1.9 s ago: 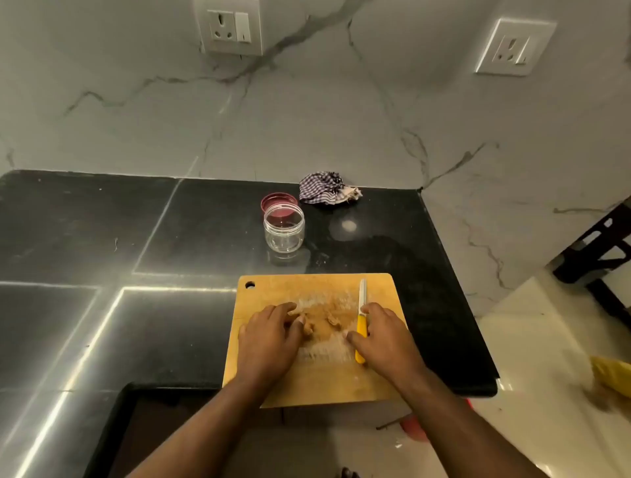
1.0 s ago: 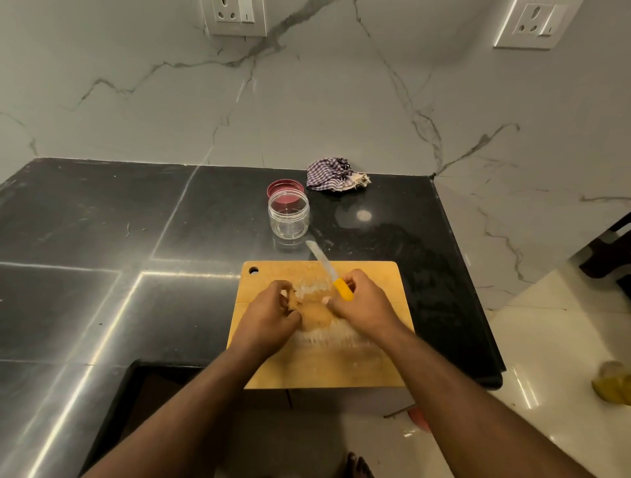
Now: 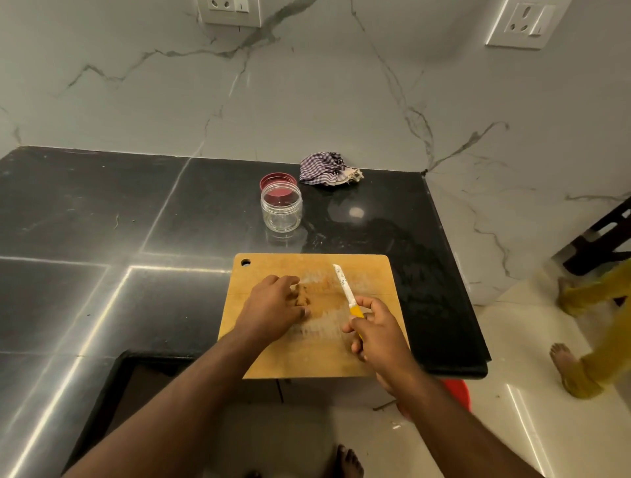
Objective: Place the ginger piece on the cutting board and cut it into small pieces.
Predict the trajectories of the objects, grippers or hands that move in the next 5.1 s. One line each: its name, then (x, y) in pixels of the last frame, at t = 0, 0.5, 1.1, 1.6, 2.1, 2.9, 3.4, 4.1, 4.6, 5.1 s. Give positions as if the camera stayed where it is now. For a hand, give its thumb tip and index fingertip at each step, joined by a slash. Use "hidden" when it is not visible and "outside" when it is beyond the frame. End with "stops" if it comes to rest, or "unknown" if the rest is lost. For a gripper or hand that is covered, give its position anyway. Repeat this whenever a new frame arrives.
yellow-handled knife: (354, 306) (348, 317) (332, 311) (332, 313) (330, 311) (314, 297) (310, 296) (366, 305) (335, 317) (319, 316)
left hand: (307, 306)/(297, 274) (305, 298)/(300, 279) (293, 285)/(295, 283) (294, 287)/(289, 279) (299, 293)/(284, 270) (301, 290)/(288, 268) stops
right hand: (352, 320)/(350, 300) (348, 330)/(344, 308) (331, 323)/(327, 297) (335, 321)/(332, 296) (330, 319)/(328, 290) (322, 316)/(317, 286) (321, 323)/(314, 291) (368, 316)/(362, 290) (338, 328)/(331, 299) (322, 329)/(316, 298)

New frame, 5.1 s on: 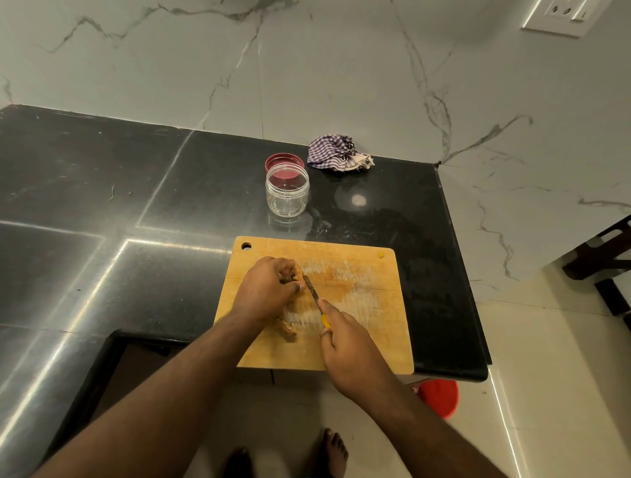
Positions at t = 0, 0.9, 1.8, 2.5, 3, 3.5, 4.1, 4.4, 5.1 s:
yellow-handled knife: (320, 309) (350, 303) (347, 303) (329, 299) (313, 286) (321, 304) (315, 286) (309, 286) (312, 293)
right hand: (323, 322)/(318, 290) (359, 318)/(347, 287) (350, 312)/(343, 285) (330, 311)/(327, 280) (319, 310)/(313, 275) (331, 332)/(324, 291) (318, 311)/(314, 277) (312, 316)/(308, 279) (321, 332)/(313, 289)

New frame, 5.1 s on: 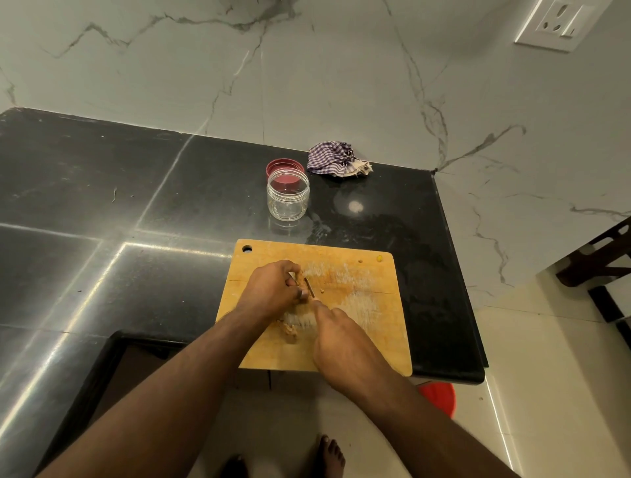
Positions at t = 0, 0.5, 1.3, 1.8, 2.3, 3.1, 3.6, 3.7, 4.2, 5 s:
yellow-handled knife: (313, 295) (349, 309) (348, 285) (366, 293) (368, 291) (378, 272) (358, 309) (367, 307) (347, 303) (327, 304)
left hand: (304, 288)/(299, 264) (306, 288)/(300, 263) (296, 285)/(294, 261) (296, 286)/(294, 261) (300, 286)/(296, 260) (301, 285)/(296, 260) (289, 283)/(298, 258) (288, 280)/(302, 263) (307, 287)/(299, 263) (315, 297)/(306, 271)
right hand: (322, 333)/(314, 291) (358, 327)/(344, 297) (360, 303)/(342, 289) (376, 309)/(360, 299) (382, 305)/(365, 295) (389, 290)/(375, 276) (370, 325)/(357, 314) (373, 323)/(362, 312) (349, 320)/(348, 293) (329, 314)/(325, 283)

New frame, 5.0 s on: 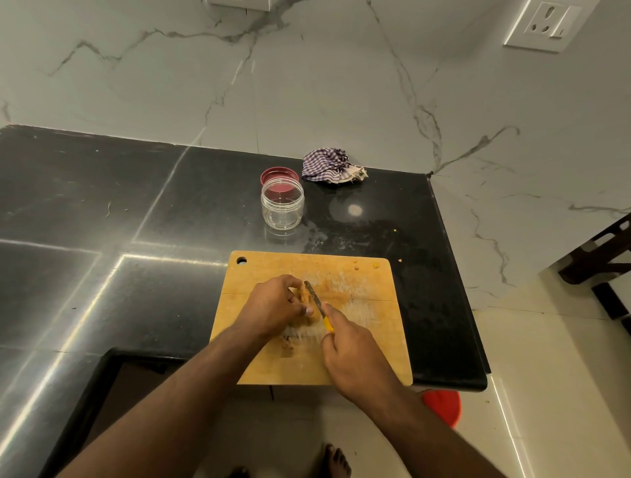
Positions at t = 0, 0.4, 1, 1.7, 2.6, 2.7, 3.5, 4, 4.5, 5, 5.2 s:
yellow-handled knife: (323, 314) (322, 314) (312, 298) (332, 317) (364, 313) (359, 315) (356, 317) (350, 315) (334, 311) (323, 301) (323, 303)
left hand: (311, 307)/(302, 281) (310, 306)/(303, 281) (308, 305)/(303, 283) (310, 307)/(303, 285) (311, 305)/(303, 282) (311, 305)/(303, 281) (304, 290)/(300, 275) (302, 295)/(304, 275) (306, 291)/(306, 279) stops
right hand: (325, 326)/(321, 293) (322, 325)/(320, 293) (321, 322)/(313, 289) (337, 333)/(332, 298) (372, 326)/(360, 297) (368, 330)/(356, 302) (360, 335)/(355, 308) (353, 329)/(352, 300) (337, 329)/(334, 297) (329, 326)/(323, 292) (329, 331)/(324, 296)

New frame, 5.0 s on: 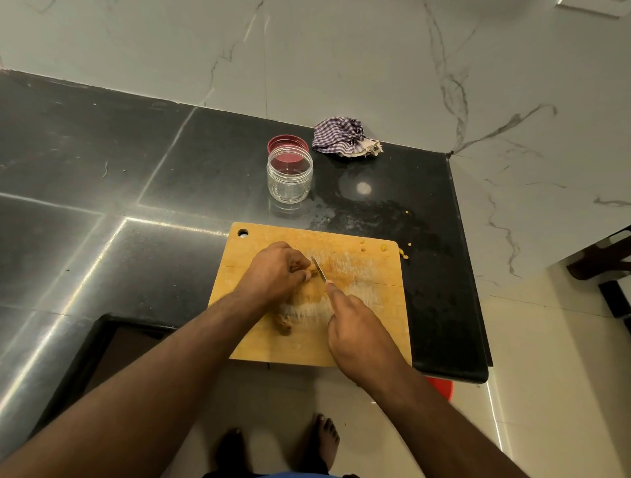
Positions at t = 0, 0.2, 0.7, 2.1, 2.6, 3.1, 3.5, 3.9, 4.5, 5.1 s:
yellow-handled knife: (325, 282) (325, 284) (330, 298) (339, 299) (321, 284) (318, 281) (320, 290) (321, 293) (325, 294) (317, 282)
right hand: (330, 308)/(327, 272) (330, 313)/(327, 277) (335, 331)/(333, 289) (339, 326)/(340, 287) (327, 318)/(325, 277) (322, 317)/(320, 272) (325, 332)/(324, 284) (323, 335)/(324, 286) (328, 318)/(327, 278) (324, 313)/(318, 272)

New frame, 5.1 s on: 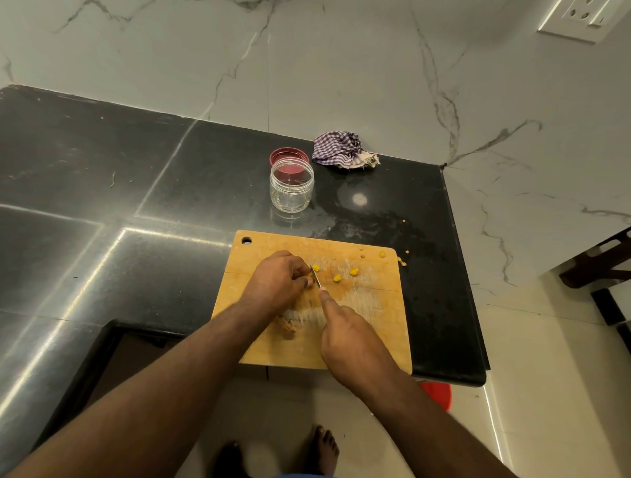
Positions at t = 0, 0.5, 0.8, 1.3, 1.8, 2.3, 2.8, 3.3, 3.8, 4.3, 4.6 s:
yellow-handled knife: (320, 287) (332, 306) (329, 295) (319, 288) (320, 294) (319, 297) (339, 303) (319, 292) (313, 285) (334, 301) (319, 294)
right hand: (327, 317)/(321, 278) (337, 336)/(336, 295) (333, 322)/(332, 284) (326, 319)/(320, 278) (325, 328)/(323, 285) (322, 332)/(321, 287) (339, 328)/(341, 290) (325, 324)/(323, 285) (319, 323)/(317, 279) (333, 334)/(334, 293) (323, 326)/(322, 285)

